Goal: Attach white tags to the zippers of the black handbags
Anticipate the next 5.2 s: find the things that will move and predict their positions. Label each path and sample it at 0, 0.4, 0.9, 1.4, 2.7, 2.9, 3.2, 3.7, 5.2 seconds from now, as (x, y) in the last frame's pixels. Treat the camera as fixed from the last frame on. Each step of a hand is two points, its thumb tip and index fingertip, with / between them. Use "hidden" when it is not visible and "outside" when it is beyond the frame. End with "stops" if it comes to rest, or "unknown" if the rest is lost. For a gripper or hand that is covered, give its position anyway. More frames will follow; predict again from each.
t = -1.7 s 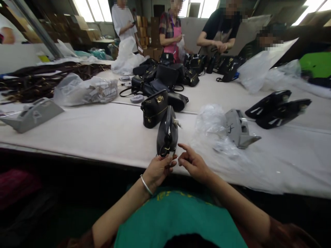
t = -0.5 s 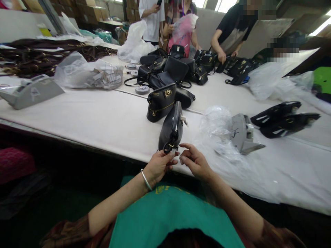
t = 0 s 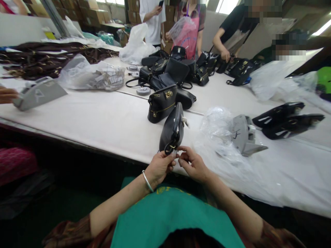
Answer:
right hand: (180, 161)/(176, 150) (177, 158)/(177, 159) (183, 155)/(180, 159) (176, 155)/(175, 159) (176, 152)/(178, 157) (176, 152)/(178, 157) (177, 154)/(177, 159) (177, 153)/(177, 157) (179, 153)/(176, 154)

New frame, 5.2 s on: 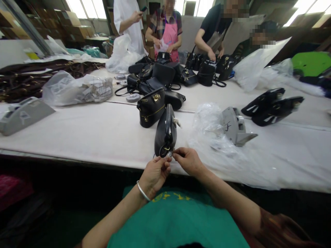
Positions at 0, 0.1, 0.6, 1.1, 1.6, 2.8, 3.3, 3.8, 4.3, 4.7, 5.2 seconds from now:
right hand: (174, 154)/(171, 155) (174, 154)/(171, 156) (175, 156)/(170, 154) (176, 156)/(170, 155) (172, 155)/(171, 157) (172, 155)/(171, 157) (172, 157)/(170, 156) (171, 156)/(173, 160) (173, 157)/(171, 161) (175, 156)/(175, 161) (172, 155)/(173, 160)

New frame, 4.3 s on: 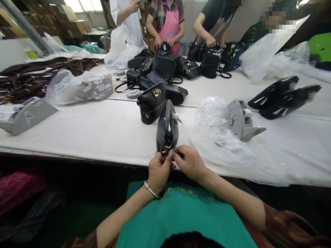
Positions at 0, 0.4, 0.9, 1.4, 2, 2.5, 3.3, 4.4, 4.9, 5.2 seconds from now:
black handbag: (168, 128) (168, 129) (167, 128) (168, 130) (167, 130) (167, 131) (165, 125) (162, 124) (162, 125) (164, 125)
small white tag: (171, 154) (172, 153) (171, 153) (171, 154) (169, 155) (152, 146) stops
left hand: (173, 155)/(171, 155) (175, 154)/(172, 157) (173, 155)/(172, 157) (172, 156)/(172, 159) (170, 155)/(171, 159) (175, 170)/(174, 173) (165, 149)/(166, 150) (158, 147)/(158, 144) (159, 148)/(160, 145) (163, 148)/(163, 147)
right hand: (175, 154)/(173, 158) (177, 153)/(177, 158) (174, 152)/(175, 157) (171, 153)/(176, 156) (171, 154)/(171, 157) (177, 150)/(177, 148) (166, 150)/(167, 154) (213, 126)/(211, 124) (223, 127)/(220, 130) (200, 140)/(197, 143)

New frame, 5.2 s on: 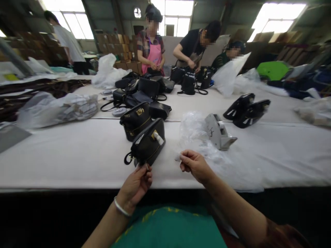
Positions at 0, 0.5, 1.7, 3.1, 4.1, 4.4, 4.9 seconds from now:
small white tag: (178, 158) (156, 173) (146, 169) stops
left hand: (147, 167)/(148, 166) (153, 170)/(151, 172) (145, 173)/(145, 173) (146, 179)/(148, 174) (147, 169)/(147, 168) (146, 170)/(149, 168) (146, 172)/(150, 170)
right hand: (180, 156)/(180, 159) (159, 176)/(158, 174) (146, 167)/(148, 169) (144, 168)/(145, 173) (148, 167)/(148, 171) (146, 167)/(148, 171) (146, 166)/(148, 172)

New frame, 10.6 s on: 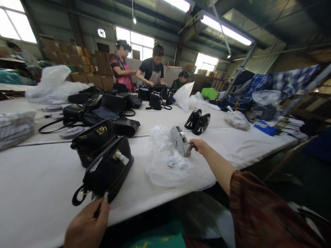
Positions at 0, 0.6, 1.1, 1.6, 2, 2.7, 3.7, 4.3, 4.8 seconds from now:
small white tag: (106, 196) (104, 196) (106, 199) (107, 199) (107, 199) (109, 199) (110, 199) (108, 202) (109, 204)
left hand: (108, 202)/(108, 202) (107, 202)/(107, 201) (104, 205)/(108, 212) (105, 205)/(108, 211) (106, 206)/(108, 211) (106, 206)/(108, 211) (108, 206)/(110, 216) (112, 203)/(112, 204) (112, 208)/(112, 197)
right hand: (189, 139)/(190, 141) (194, 153)/(195, 154) (118, 199)/(121, 204) (107, 198)/(112, 200) (107, 197)/(115, 199) (111, 198)/(114, 201) (111, 200)/(116, 202) (106, 201)/(112, 205) (106, 200)/(115, 203)

